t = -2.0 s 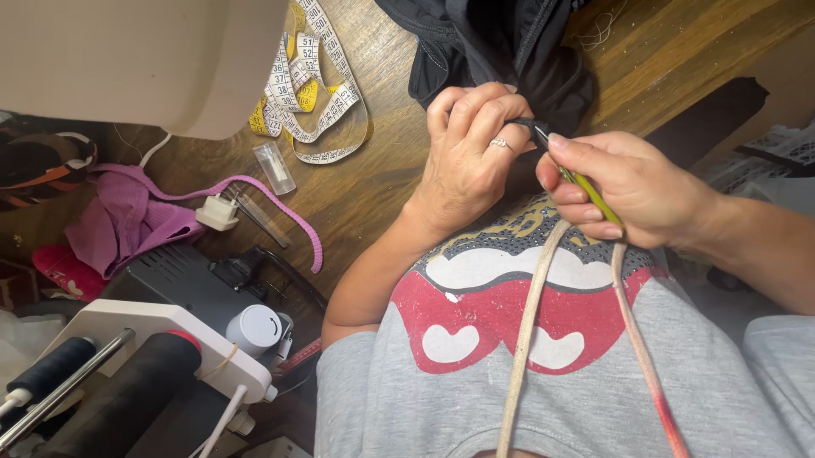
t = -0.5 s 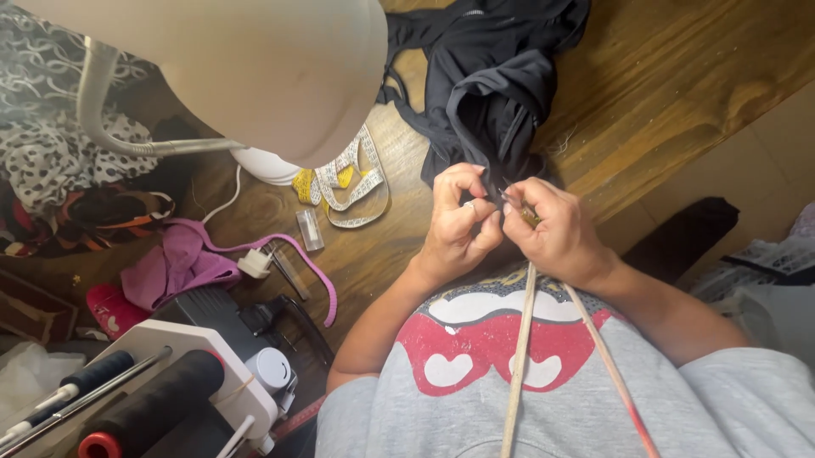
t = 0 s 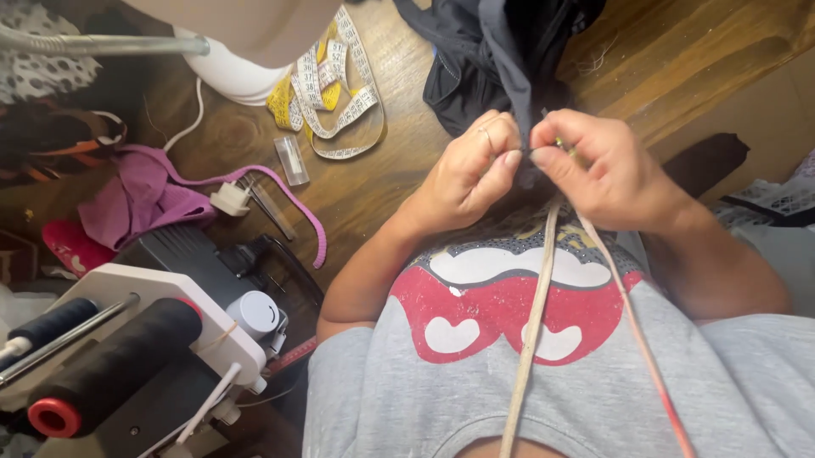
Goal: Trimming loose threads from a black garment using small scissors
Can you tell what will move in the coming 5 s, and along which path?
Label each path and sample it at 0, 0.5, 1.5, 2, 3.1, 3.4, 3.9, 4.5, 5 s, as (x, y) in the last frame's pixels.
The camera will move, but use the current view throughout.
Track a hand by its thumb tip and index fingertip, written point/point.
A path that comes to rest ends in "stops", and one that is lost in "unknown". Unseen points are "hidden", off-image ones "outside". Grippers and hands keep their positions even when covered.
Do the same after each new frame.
black garment: (503, 64) (501, 68) (508, 56) (511, 51) (519, 31) outside (518, 44) (511, 58) (514, 64)
small green-handled thread snips: (560, 140) (574, 126) (571, 179) (575, 170) (574, 156) (574, 140) (587, 122) (581, 155) (567, 188)
left hand: (519, 158)/(514, 165) (519, 142)/(519, 136) (523, 126)/(520, 133) (528, 124)/(525, 131) (530, 147)/(524, 142) (521, 140)/(518, 139) (517, 132)/(517, 134) (532, 169)/(518, 162) (502, 133)/(502, 135)
right hand: (540, 149)/(537, 164) (545, 132)/(553, 148) (560, 147)/(534, 191) (558, 130)/(542, 178) (548, 145)/(550, 141) (547, 134)/(545, 121) (544, 153)/(551, 143) (548, 177)/(551, 179) (524, 183)/(542, 202)

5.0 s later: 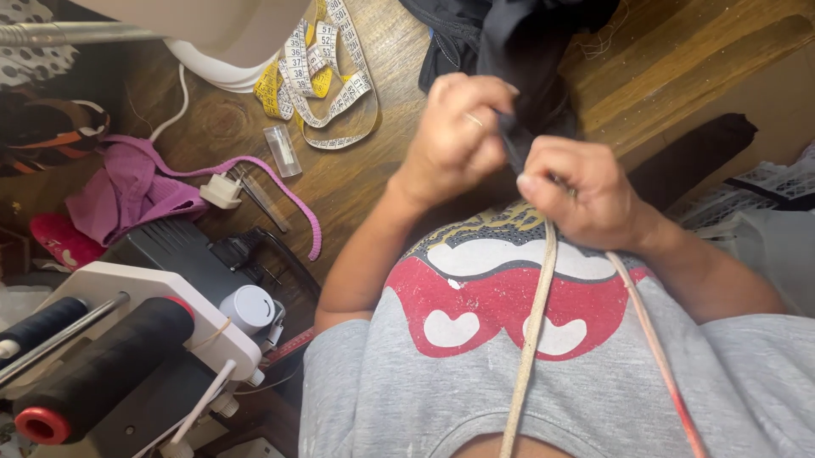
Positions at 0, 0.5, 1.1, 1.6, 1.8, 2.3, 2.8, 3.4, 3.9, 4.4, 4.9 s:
black garment: (509, 51) (514, 69) (489, 127) (498, 98) (500, 67) (491, 48) (473, 86) (470, 87) (471, 99) (435, 101) (403, 86)
small green-handled thread snips: (564, 186) (605, 184) (578, 206) (525, 198) stops
left hand: (497, 125)/(498, 127) (478, 114)/(463, 145) (435, 172)/(430, 203) (453, 189)/(454, 203) (413, 192)/(453, 147) (494, 160)/(458, 122) (443, 155)/(434, 145) (452, 151)/(439, 129) (491, 161)/(493, 166) (501, 156)/(498, 150) (479, 120)/(470, 151)
right hand: (520, 178)/(539, 197) (542, 196)/(541, 187) (536, 208)/(548, 208) (491, 185)/(459, 141) (477, 147)/(470, 141) (465, 109)/(463, 109) (473, 93)/(474, 98) (476, 127)/(478, 125) (452, 97)/(458, 95) (409, 88)/(393, 65) (480, 134)/(490, 119)

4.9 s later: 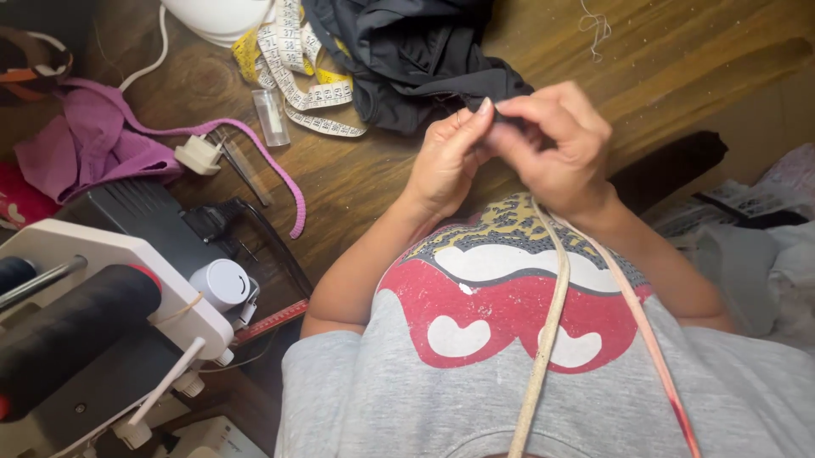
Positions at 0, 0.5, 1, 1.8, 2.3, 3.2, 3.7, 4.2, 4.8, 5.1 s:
black garment: (414, 61) (412, 63) (409, 36) (411, 42) (409, 41) (411, 41) (414, 42) stops
small green-handled thread snips: (534, 201) (534, 201) (594, 175) (553, 138) (547, 137) (550, 140) (548, 139) (606, 141) (579, 130) (584, 124)
left hand: (487, 108)/(474, 139) (490, 108)/(491, 118) (514, 91)/(519, 102) (505, 92)/(513, 109) (501, 87)/(518, 103) (511, 92)/(503, 114) (515, 97)/(508, 124) (522, 115)/(509, 132) (532, 125)/(527, 136) (522, 118)/(525, 130)
right hand: (490, 122)/(503, 107) (519, 126)/(525, 125) (577, 179)/(573, 174) (535, 143)/(527, 132) (532, 142)/(530, 144) (560, 115)/(521, 151) (550, 119)/(528, 153) (565, 119)/(575, 113) (545, 108)/(553, 100) (546, 111)/(558, 96)

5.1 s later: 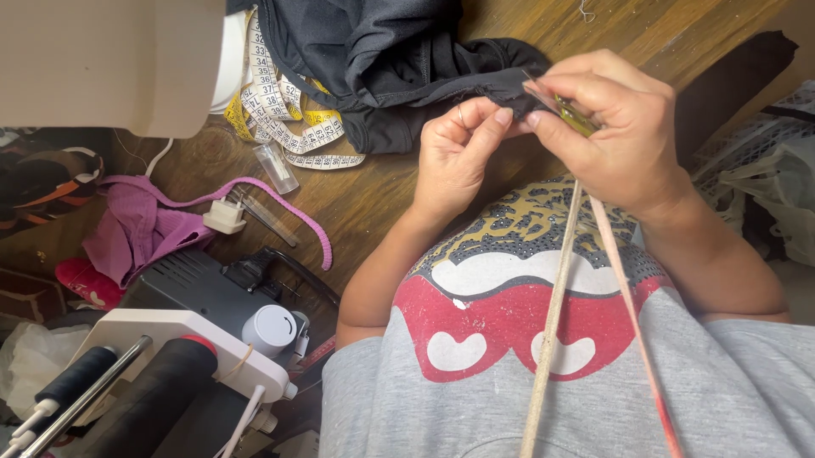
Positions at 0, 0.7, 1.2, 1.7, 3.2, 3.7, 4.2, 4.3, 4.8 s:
small green-handled thread snips: (568, 113) (575, 113) (556, 123) (562, 122) (580, 97) (593, 100) (592, 98) (578, 106) (590, 115)
left hand: (507, 114)/(514, 125) (504, 128)/(495, 119) (507, 117)/(505, 107) (505, 121)/(501, 116) (514, 124)/(512, 123) (523, 139)/(522, 114) (529, 148)/(521, 136) (532, 147)/(513, 139) (525, 136)/(527, 123)
right hand: (530, 102)/(539, 84) (538, 103)/(547, 93) (522, 117)/(534, 108) (528, 110)/(529, 108) (553, 112)/(543, 107) (553, 97)/(555, 110) (550, 95)/(547, 107) (539, 120)/(532, 102) (553, 108)/(561, 112)

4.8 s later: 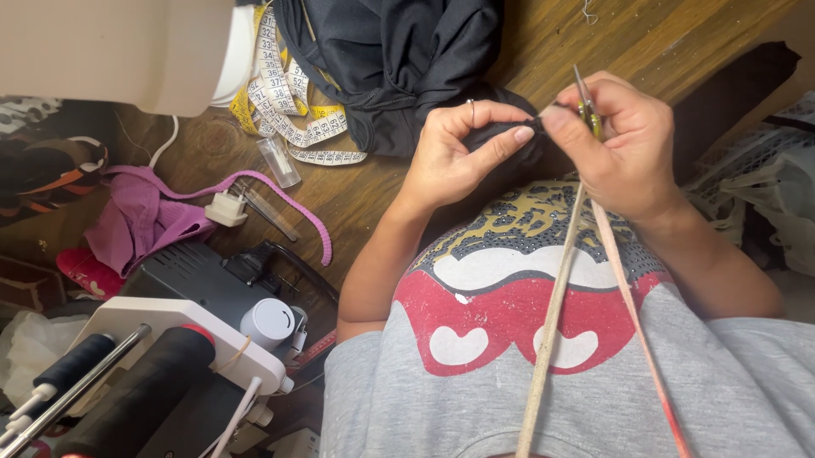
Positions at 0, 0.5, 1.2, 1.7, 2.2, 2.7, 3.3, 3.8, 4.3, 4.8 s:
small green-handled thread snips: (590, 114) (778, 55) (573, 121) (575, 140) (574, 144) (571, 144) (586, 145) (600, 162) (590, 136) (628, 123)
left hand: (525, 134)/(527, 122) (536, 134)/(537, 124) (521, 117)/(520, 113) (541, 135)/(543, 128) (547, 143)/(544, 140) (551, 151)/(548, 151) (539, 145)/(539, 131) (533, 151)/(518, 148) (523, 148)/(521, 146) (528, 143)/(529, 143)
right hand: (553, 106)/(560, 111) outside/(721, 42) (535, 128)/(546, 117) (569, 144)/(565, 124) (567, 143)/(572, 139) (567, 147)/(571, 149) (541, 142)/(549, 129) (562, 162)/(564, 151) (542, 134)/(556, 118) (570, 127)/(579, 125)

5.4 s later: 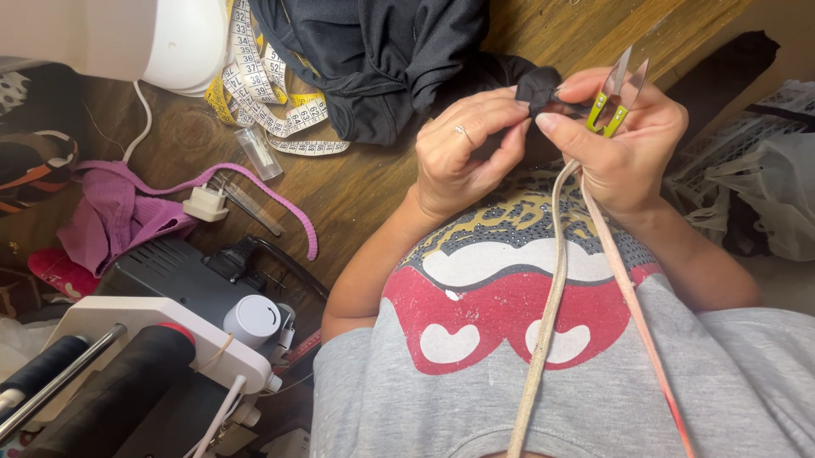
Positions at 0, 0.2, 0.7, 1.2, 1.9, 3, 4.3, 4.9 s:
small green-handled thread snips: (610, 108) (605, 105) (598, 109) (604, 111) (619, 108) (622, 153) (613, 57) (620, 121)
left hand: (525, 119)/(523, 112) (530, 119)/(526, 104) (518, 115)/(518, 110) (515, 117)/(514, 118) (523, 128)/(524, 129) (543, 146)/(538, 125) (525, 127)/(528, 130) (507, 132)/(438, 122)
right hand: (546, 115)/(569, 96) (546, 108)/(567, 95) (536, 108)/(554, 106) (542, 112)/(561, 103) (551, 117)/(562, 114) (574, 130)/(579, 134) (555, 59)/(563, 59) (557, 131)/(562, 132)

